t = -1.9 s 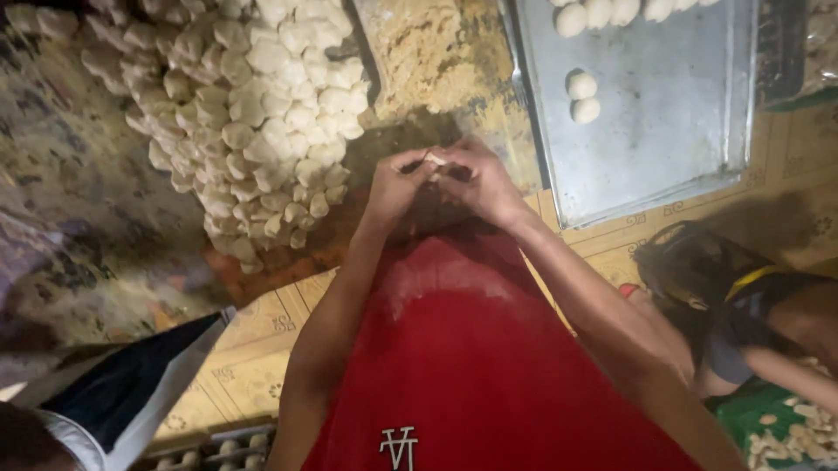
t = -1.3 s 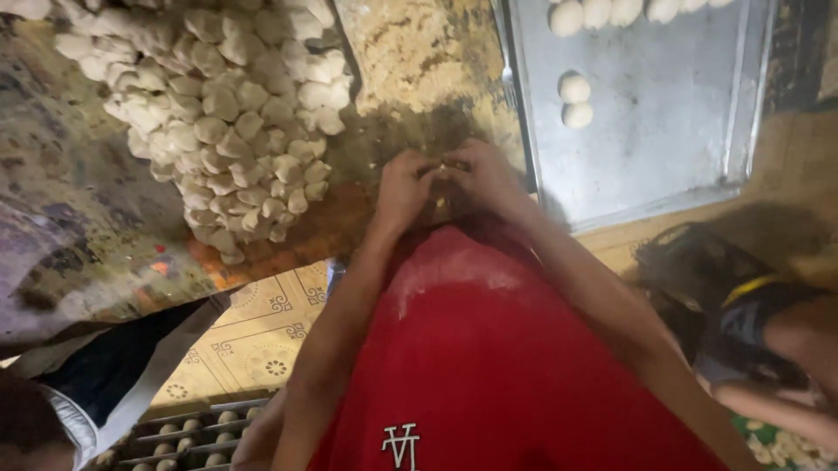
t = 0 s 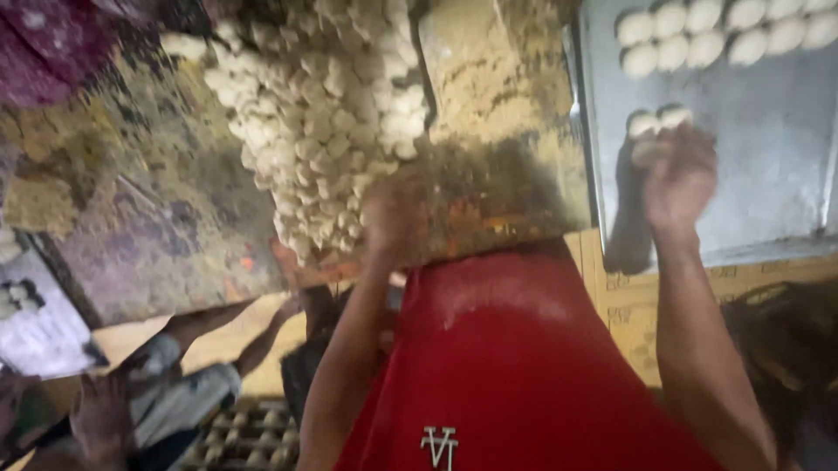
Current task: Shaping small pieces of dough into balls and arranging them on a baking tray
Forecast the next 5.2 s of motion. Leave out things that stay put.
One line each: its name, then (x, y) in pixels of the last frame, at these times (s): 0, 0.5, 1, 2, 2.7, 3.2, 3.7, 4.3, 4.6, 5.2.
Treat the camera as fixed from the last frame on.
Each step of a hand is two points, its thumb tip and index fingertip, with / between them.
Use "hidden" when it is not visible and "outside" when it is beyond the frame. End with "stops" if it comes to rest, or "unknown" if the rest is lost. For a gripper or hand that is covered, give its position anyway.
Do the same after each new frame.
dough ball: hidden (339, 172) (460, 202) (484, 179) (514, 191) (502, 188) (677, 149) stops
dough ball: hidden hidden hidden hidden hidden hidden hidden hidden (347, 186) (460, 201)
left hand: (411, 187)/(412, 170) (350, 179)/(341, 178) (461, 205)/(462, 200) (484, 192)/(484, 171) (515, 193)/(519, 182) (503, 190)/(504, 172) (504, 200)/(510, 183) (338, 157)/(337, 147) (351, 180)/(355, 180) (465, 209)/(460, 191)
right hand: (663, 142)/(665, 126) (521, 155)/(525, 138) (516, 124)/(520, 129) (485, 187)/(481, 171) (518, 190)/(517, 184) (514, 185)/(510, 176) (674, 159)/(677, 160) (606, 197)/(597, 187) (520, 153)/(522, 134) (502, 150)/(509, 151)

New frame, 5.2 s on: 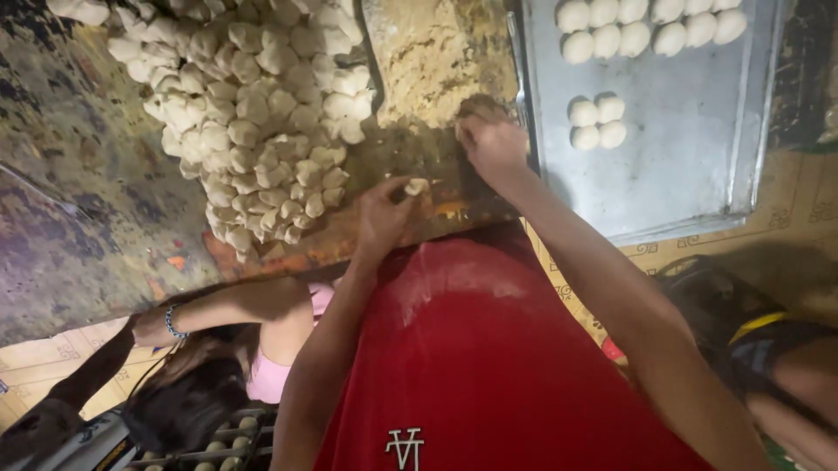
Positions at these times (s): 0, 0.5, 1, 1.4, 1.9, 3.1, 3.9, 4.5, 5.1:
dough ball: (416, 187) (434, 155) (447, 163) (461, 181) (465, 182) (635, 108) stops
dough ball: hidden hidden hidden hidden hidden hidden (424, 219) (443, 162) (438, 174)
left hand: (422, 195)/(416, 176) (432, 168)/(427, 156) (443, 184)/(441, 163) (468, 187)/(469, 170) (476, 218)/(481, 181) (357, 117)/(345, 95) (429, 225)/(427, 210) (438, 172)/(434, 159) (441, 182)/(437, 163)
right hand: (456, 133)/(464, 134) (451, 180)/(437, 166) (445, 179)/(442, 163) (471, 189)/(464, 169) (475, 187)/(473, 178) (598, 152)/(594, 141) (450, 116)/(459, 121) (459, 163)/(454, 152) (446, 179)/(438, 166)

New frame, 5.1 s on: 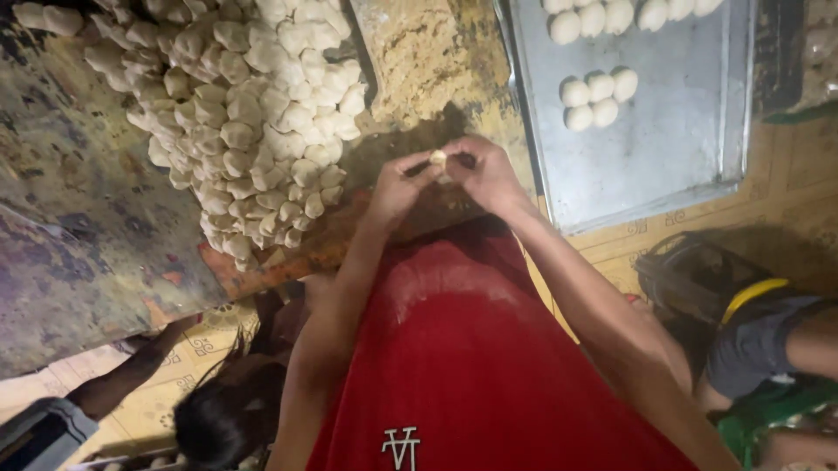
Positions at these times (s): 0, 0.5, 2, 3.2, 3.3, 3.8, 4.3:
dough ball: (437, 160) (458, 159) hidden (627, 107) stops
dough ball: hidden hidden hidden (420, 189) (425, 178) (426, 145) (441, 154)
left hand: (442, 167)/(436, 149) (466, 168)/(464, 144) (463, 170)/(466, 156) (426, 196)/(419, 179) (431, 184)/(428, 176) (434, 151)/(424, 141) (448, 171)/(446, 151)
right hand: (448, 163)/(439, 150) (473, 157)/(464, 144) (629, 120)/(654, 94) (461, 92)/(462, 97) (456, 106)/(461, 107) (452, 158)/(439, 152) (449, 163)/(444, 147)

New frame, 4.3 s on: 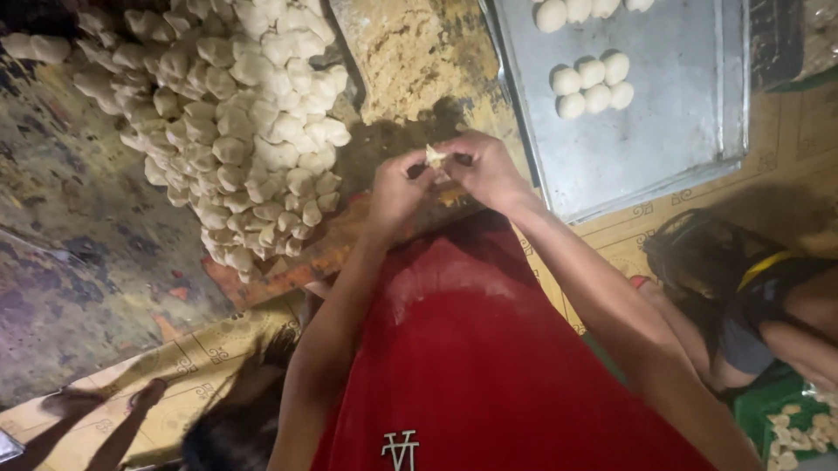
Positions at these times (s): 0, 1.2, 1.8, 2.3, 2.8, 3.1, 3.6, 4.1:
dough ball: (433, 158) (457, 170) (624, 74) (641, 66) stops
dough ball: hidden hidden hidden (347, 81) (367, 169) (413, 207) (421, 184) (416, 163)
left hand: (440, 176)/(436, 156) (463, 192)/(461, 160) (452, 176)/(454, 161) (345, 104)/(345, 96) (370, 176)/(363, 172) (423, 213)/(421, 196) (431, 192)/(422, 176) (422, 166)/(413, 157)
right hand: (440, 169)/(433, 154) (462, 171)/(462, 161) (658, 80)/(661, 72) (630, 98)/(618, 99) (458, 108)/(459, 78) (449, 78)/(437, 55) (452, 132)/(455, 124) (443, 182)/(423, 167)

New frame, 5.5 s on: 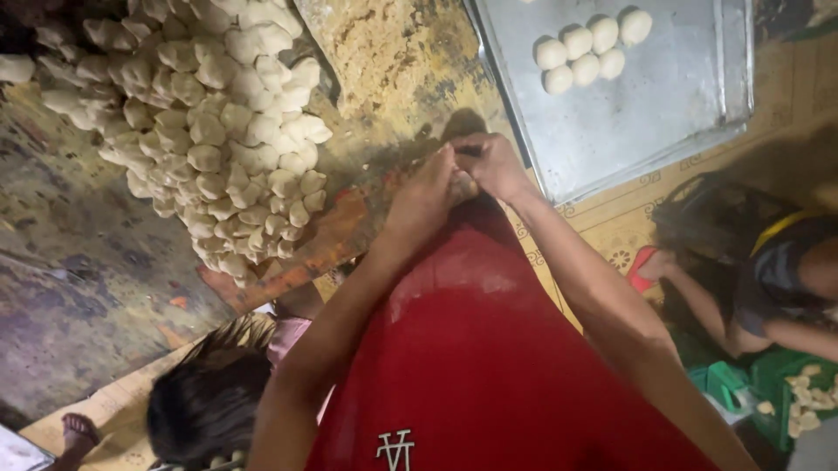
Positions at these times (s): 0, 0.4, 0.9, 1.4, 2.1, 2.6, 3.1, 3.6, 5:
dough ball: (461, 173) (437, 173) (654, 43) (639, 60) stops
dough ball: hidden hidden hidden hidden (411, 207) (387, 169) (395, 154) (422, 148) (439, 172)
left hand: (459, 185)/(454, 148) (418, 147)/(413, 120) (450, 159)/(447, 143) (340, 145)/(341, 130) (419, 213)/(405, 191) (391, 175)/(384, 165) (394, 162)/(387, 144) (431, 159)/(419, 141) (424, 148)/(418, 124)
right hand: (448, 167)/(445, 159) (437, 172)/(435, 153) (673, 54)/(690, 30) (536, 139)/(528, 141) (394, 120)/(399, 98) (403, 139)/(405, 137) (395, 165)/(397, 135) (431, 151)/(424, 137) (446, 170)/(443, 157)

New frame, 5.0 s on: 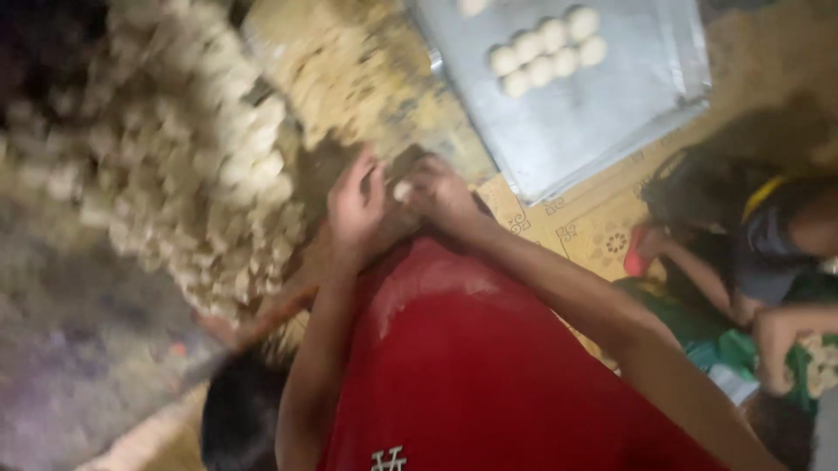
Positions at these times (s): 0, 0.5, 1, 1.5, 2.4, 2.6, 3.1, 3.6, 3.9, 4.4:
dough ball: (403, 191) (598, 1) (600, 11) stops
dough ball: hidden hidden hidden (339, 209) (359, 175) (360, 182) (381, 166) (406, 184) (406, 179) (523, 101)
left hand: (382, 173)/(373, 151) (393, 182)/(391, 166) (249, 153)/(249, 128) (337, 220)/(331, 206) (366, 183)/(357, 166) (370, 196)/(364, 174) (389, 182)/(384, 161) (412, 188)/(409, 163) (416, 208)/(408, 171) (397, 182)/(400, 159)
right hand: (407, 190)/(403, 177) (603, 15)/(603, 0) (479, 119)/(470, 116) (351, 120)/(351, 107) (382, 174)/(368, 159) (365, 192)/(354, 176) (389, 171)/(382, 168) (403, 177)/(410, 176) (410, 180)/(405, 170) (520, 112)/(527, 100)

